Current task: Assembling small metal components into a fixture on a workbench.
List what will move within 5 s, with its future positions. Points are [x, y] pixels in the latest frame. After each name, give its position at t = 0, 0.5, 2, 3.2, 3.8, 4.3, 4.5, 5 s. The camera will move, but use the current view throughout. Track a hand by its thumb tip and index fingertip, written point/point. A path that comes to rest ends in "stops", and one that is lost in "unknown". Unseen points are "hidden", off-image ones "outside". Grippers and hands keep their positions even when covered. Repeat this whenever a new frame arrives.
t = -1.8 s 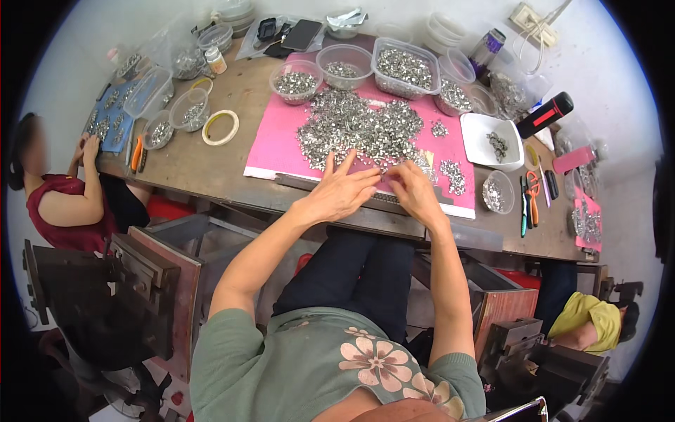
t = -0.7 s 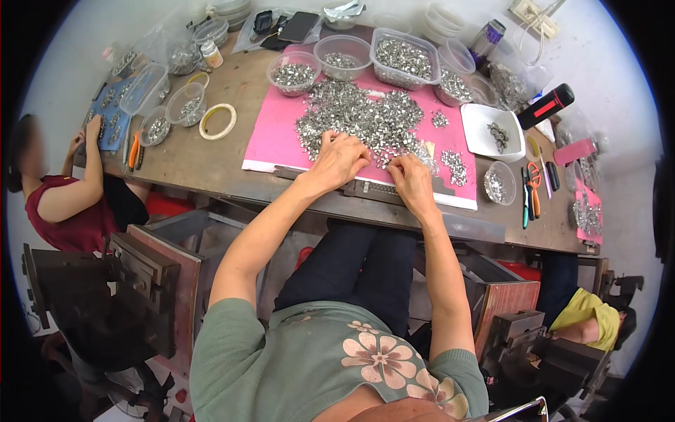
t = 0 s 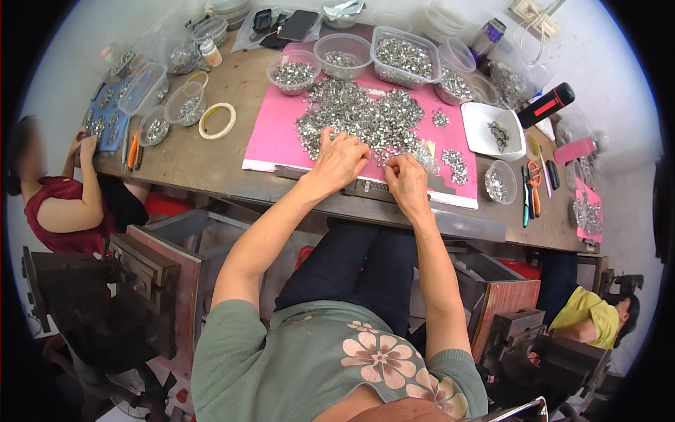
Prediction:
left hand: [366, 161]/[364, 158] [367, 184]/[367, 179] [362, 176]/[366, 168] [372, 187]/[375, 181] [379, 186]/[377, 182] [374, 164]/[378, 149] [368, 170]/[373, 154] [369, 162]/[366, 160]
right hand: [387, 166]/[391, 165] [390, 173]/[393, 170] [404, 170]/[399, 165] [385, 188]/[387, 184] [388, 165]/[396, 164] [387, 170]/[394, 167] [391, 174]/[396, 172] [390, 179]/[390, 176]

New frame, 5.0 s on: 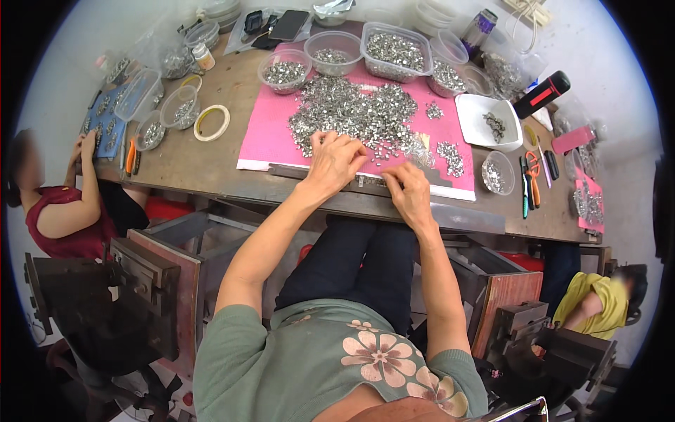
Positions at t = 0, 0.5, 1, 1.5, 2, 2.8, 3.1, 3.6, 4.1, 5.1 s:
left hand: [364, 157]/[361, 155] [364, 159]/[362, 158] [380, 184]/[379, 178] [381, 183]/[382, 176] [382, 181]/[379, 175] [376, 176]/[374, 175] [377, 177]/[375, 175] [378, 178]/[376, 175] [378, 179]/[376, 176] [376, 160]/[371, 156]
right hand: [386, 174]/[386, 171] [390, 163]/[393, 162] [389, 164]/[393, 161] [394, 180]/[396, 177] [393, 157]/[395, 156] [397, 184]/[398, 180] [401, 162]/[403, 159] [399, 182]/[399, 179] [399, 163]/[402, 159] [404, 183]/[403, 180]

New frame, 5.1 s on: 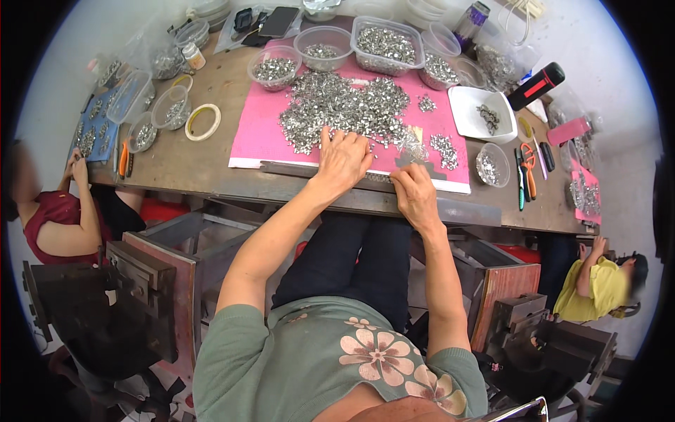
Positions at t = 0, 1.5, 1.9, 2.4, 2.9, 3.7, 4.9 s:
long dark metal fixture: [374, 181] [370, 182] [372, 180] [385, 185] [361, 185] stops
left hand: [368, 155]/[363, 151] [303, 177]/[297, 159] [283, 181]/[278, 159] [375, 188]/[383, 171] [366, 191]/[373, 176] [366, 190]/[370, 171] [369, 193]/[373, 170]
right hand: [396, 177]/[395, 174] [403, 176]/[404, 172] [414, 174]/[416, 167] [413, 188]/[412, 181] [425, 111]/[425, 107] [398, 178]/[397, 174] [388, 194]/[388, 183]

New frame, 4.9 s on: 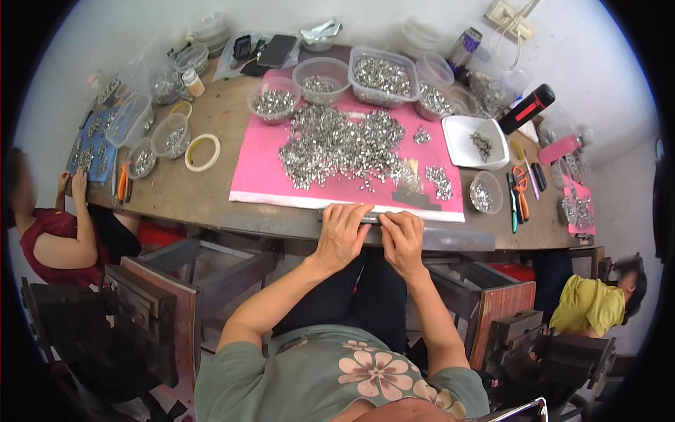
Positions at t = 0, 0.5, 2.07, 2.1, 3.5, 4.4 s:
left hand: [367, 224]/[371, 203] [388, 133]/[390, 124] [314, 118]/[314, 114] [314, 117]/[314, 113] [328, 200]/[328, 196] [343, 211]/[341, 208]
right hand: [385, 225]/[385, 214] [406, 138]/[407, 132] [400, 172]/[401, 172] [399, 183]/[400, 181] [384, 211]/[385, 211] [392, 212]/[389, 207]

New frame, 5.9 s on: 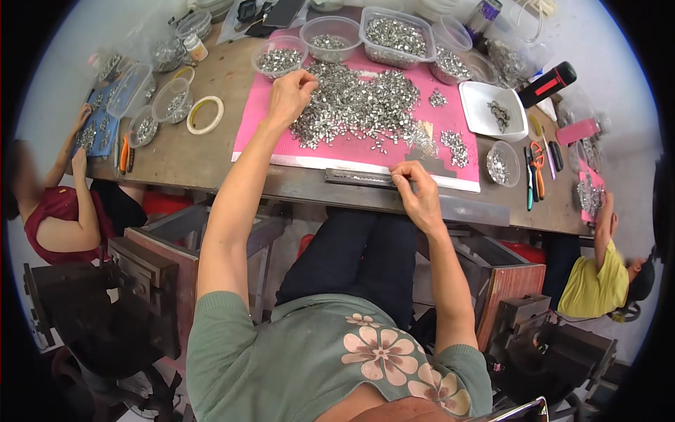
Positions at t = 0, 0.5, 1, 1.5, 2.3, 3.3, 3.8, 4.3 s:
left hand: [314, 83]/[312, 79] [309, 80]/[307, 76] [332, 146]/[338, 143] [342, 151]/[344, 148] [352, 173]/[351, 171] [357, 181]/[357, 176] [386, 182]/[383, 171] [380, 186]/[382, 172]
right hand: [396, 175]/[396, 175] [391, 180]/[393, 178] [428, 158]/[431, 158] [426, 161]/[429, 159] [429, 167]/[426, 163] [421, 172]/[419, 161] [400, 181]/[395, 166] [401, 178]/[394, 159]

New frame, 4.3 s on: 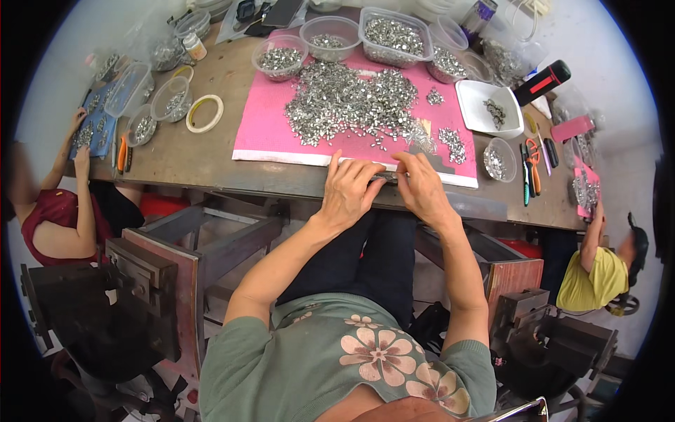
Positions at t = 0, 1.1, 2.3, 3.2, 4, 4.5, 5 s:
left hand: [381, 182]/[382, 169] [375, 181]/[377, 167] [317, 84]/[314, 83] [310, 79]/[313, 75] [359, 173]/[357, 167] [358, 175]/[359, 170] [363, 178]/[364, 173]
right hand: [401, 174]/[394, 155] [395, 187]/[384, 163] [398, 172]/[399, 168] [399, 176]/[398, 168] [422, 153]/[427, 153] [422, 153]/[426, 154] [400, 171]/[403, 170]

